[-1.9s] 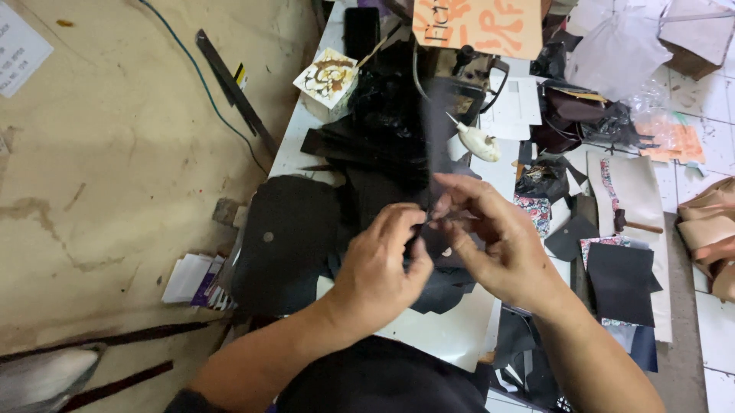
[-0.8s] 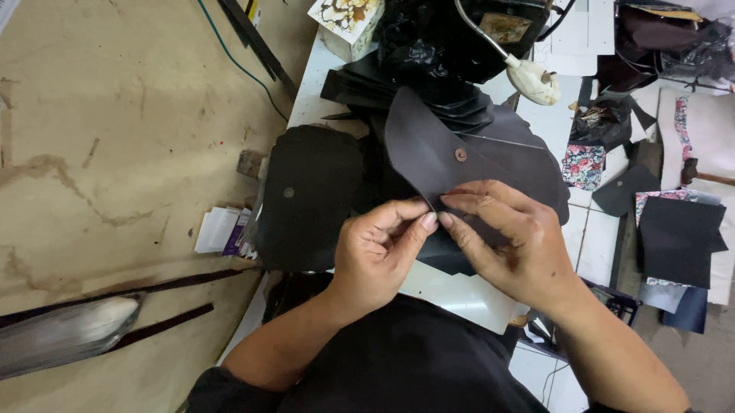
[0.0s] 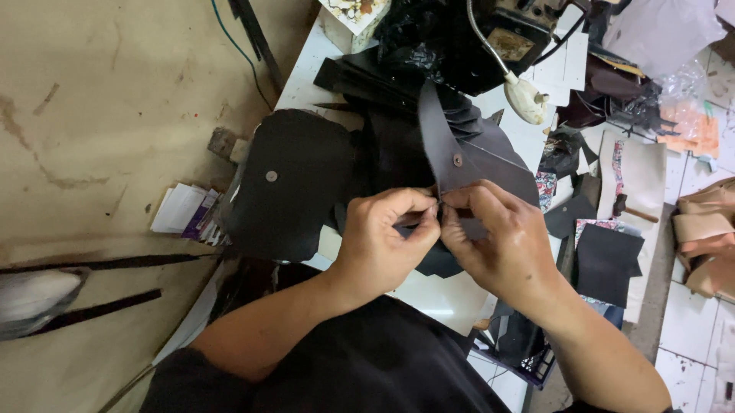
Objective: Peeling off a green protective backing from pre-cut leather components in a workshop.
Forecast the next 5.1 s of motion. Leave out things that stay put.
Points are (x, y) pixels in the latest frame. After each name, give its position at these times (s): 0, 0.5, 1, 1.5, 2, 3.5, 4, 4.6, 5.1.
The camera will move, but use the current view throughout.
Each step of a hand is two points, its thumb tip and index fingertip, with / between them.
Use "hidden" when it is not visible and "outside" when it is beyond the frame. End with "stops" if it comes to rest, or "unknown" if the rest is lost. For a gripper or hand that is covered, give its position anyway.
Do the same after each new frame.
dark leather flap with copper snap: (448, 163) (443, 164) (449, 163) (455, 164) (454, 170) (460, 176) (432, 163) (464, 145) (464, 146)
left hand: (433, 208)/(436, 209) (429, 204)/(429, 198) (436, 205)/(441, 204) (439, 195)/(438, 188) (431, 194)/(437, 183) (440, 188)/(444, 179) (394, 153)/(394, 156) (451, 218)/(450, 210) (455, 224)/(461, 218)
right hand: (444, 212)/(442, 206) (444, 203)/(442, 202) (446, 201)/(442, 194) (455, 192)/(453, 192) (443, 197)/(441, 195) (456, 190)/(450, 190) (422, 292)/(440, 201) (459, 235)/(457, 216) (467, 223)/(459, 217)

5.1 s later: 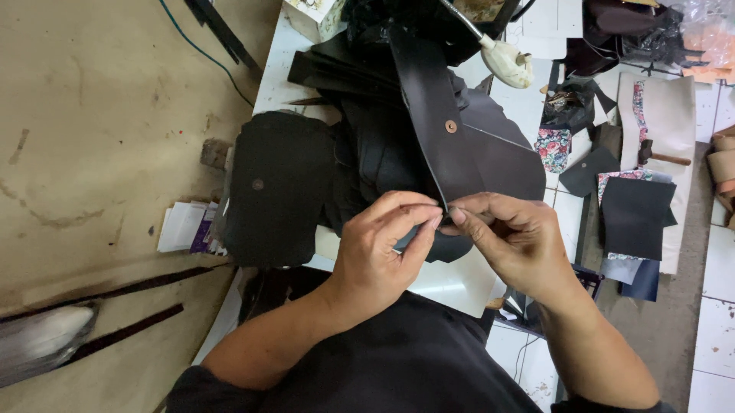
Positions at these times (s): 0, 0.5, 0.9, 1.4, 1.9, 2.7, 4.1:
dark leather flap with copper snap: (436, 132) (432, 138) (433, 141) (437, 141) (443, 142) (449, 143) (443, 146)
left hand: (437, 218)/(443, 211) (429, 220)/(431, 217) (423, 225)/(429, 222) (418, 221)/(420, 219) (409, 221)/(413, 217) (409, 219)/(413, 217) (403, 223)/(407, 215)
right hand: (452, 213)/(443, 208) (440, 219)/(435, 211) (441, 221)/(432, 218) (431, 222)/(423, 219) (432, 215)/(423, 216) (430, 213)/(422, 214) (422, 219)/(418, 223)

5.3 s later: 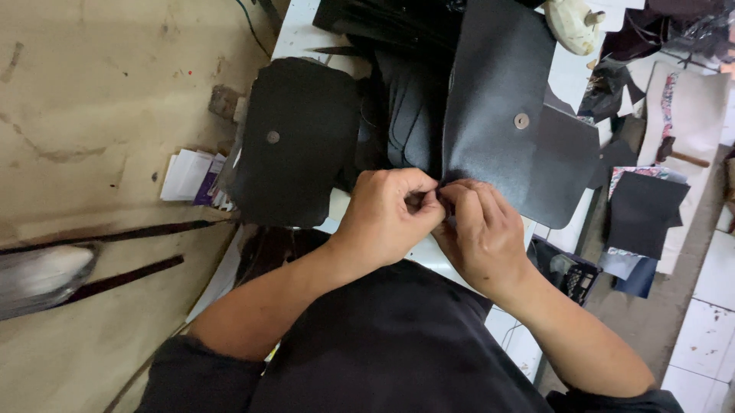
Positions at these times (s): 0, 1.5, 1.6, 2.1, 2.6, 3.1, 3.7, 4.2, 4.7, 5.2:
dark leather flap with copper snap: (491, 115) (496, 126) (499, 127) (509, 115) (522, 129) (506, 133) (504, 167) (497, 210) (491, 220) (512, 247)
dark leather piece with green strip: hidden hidden hidden hidden hidden hidden hidden (487, 214) (481, 219) (503, 247)
left hand: (434, 198)/(435, 194) (501, 209)/(484, 232) (487, 198)/(480, 225) (485, 203)/(475, 222) (489, 206)/(478, 237) (478, 204)/(467, 230) (495, 242)/(482, 265) (511, 320)/(481, 332) (510, 333)/(461, 335) (488, 360)/(453, 362)
right hand: (440, 200)/(441, 196) (501, 194)/(499, 225) (550, 198)/(541, 217) (470, 207)/(501, 213) (483, 222)/(495, 253) (476, 213)/(495, 227) (514, 241)/(520, 272) (513, 311)/(521, 318) (507, 318)/(524, 325) (489, 370)/(520, 359)

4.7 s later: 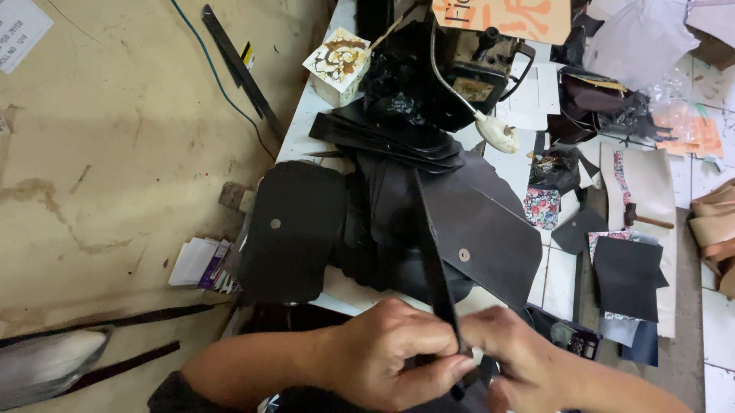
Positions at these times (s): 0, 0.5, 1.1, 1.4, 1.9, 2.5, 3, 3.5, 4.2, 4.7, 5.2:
dark leather flap with copper snap: (442, 275) (461, 296) (456, 243) (460, 244) (437, 229) (459, 261) (443, 239) (434, 224) (464, 306) (445, 256) (426, 225)
dark leather piece with green strip: (435, 275) (455, 296) (449, 243) (450, 244) (427, 228) (449, 260) (436, 242) (428, 235) (452, 305) (440, 255) (405, 217)
left hand: (461, 362)/(427, 370) (449, 389)/(424, 398) (473, 357)/(427, 335) (465, 313)/(437, 345) (456, 306)/(420, 312) (452, 315)/(426, 356) (438, 278)/(410, 312) (443, 308)/(395, 311) (442, 348)/(408, 374) (448, 298)/(409, 328) (465, 298)/(432, 314)
right hand: (465, 357)/(481, 363) (453, 401)/(484, 397) (473, 306)/(485, 341) (459, 306)/(470, 337) (445, 331)/(465, 292) (474, 321)/(493, 357) (548, 332)/(499, 314) (440, 314)/(451, 329) (489, 357)/(504, 398) (540, 336)/(513, 316) (474, 290)/(477, 313)

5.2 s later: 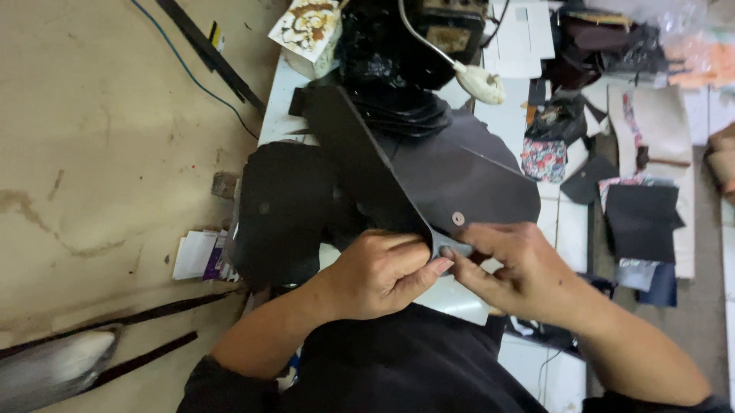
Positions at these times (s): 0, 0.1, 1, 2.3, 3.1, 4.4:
dark leather flap with copper snap: (396, 189) (405, 202) (406, 177) (419, 193) (465, 206) (478, 198)
dark leather piece with green strip: (373, 184) (372, 198) (380, 170) (376, 197) (387, 213) (381, 209)
left hand: (442, 261)/(412, 280) (451, 265)/(424, 283) (418, 252)/(391, 263) (380, 152)/(379, 123) (356, 166)/(372, 117) (381, 156)/(385, 174)
right hand: (453, 252)/(459, 275) (455, 256)/(445, 242) (432, 220)/(425, 183) (411, 162)/(404, 162) (435, 160)/(443, 171) (475, 142)/(448, 116)

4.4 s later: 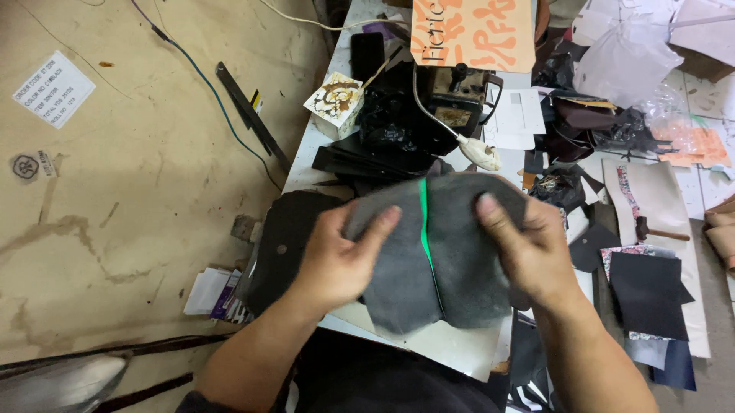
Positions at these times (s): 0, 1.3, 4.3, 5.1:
dark leather flap with copper snap: (477, 250) (510, 231) (463, 251) (463, 251)
dark leather piece with green strip: (394, 255) (390, 258) (113, 252) (439, 265)
left hand: (396, 210)/(398, 225) (385, 236)/(376, 242) outside (287, 260)/(296, 243)
right hand: (474, 203)/(452, 182) (503, 231)/(534, 172) (476, 260)/(472, 231) (540, 278)/(541, 260)

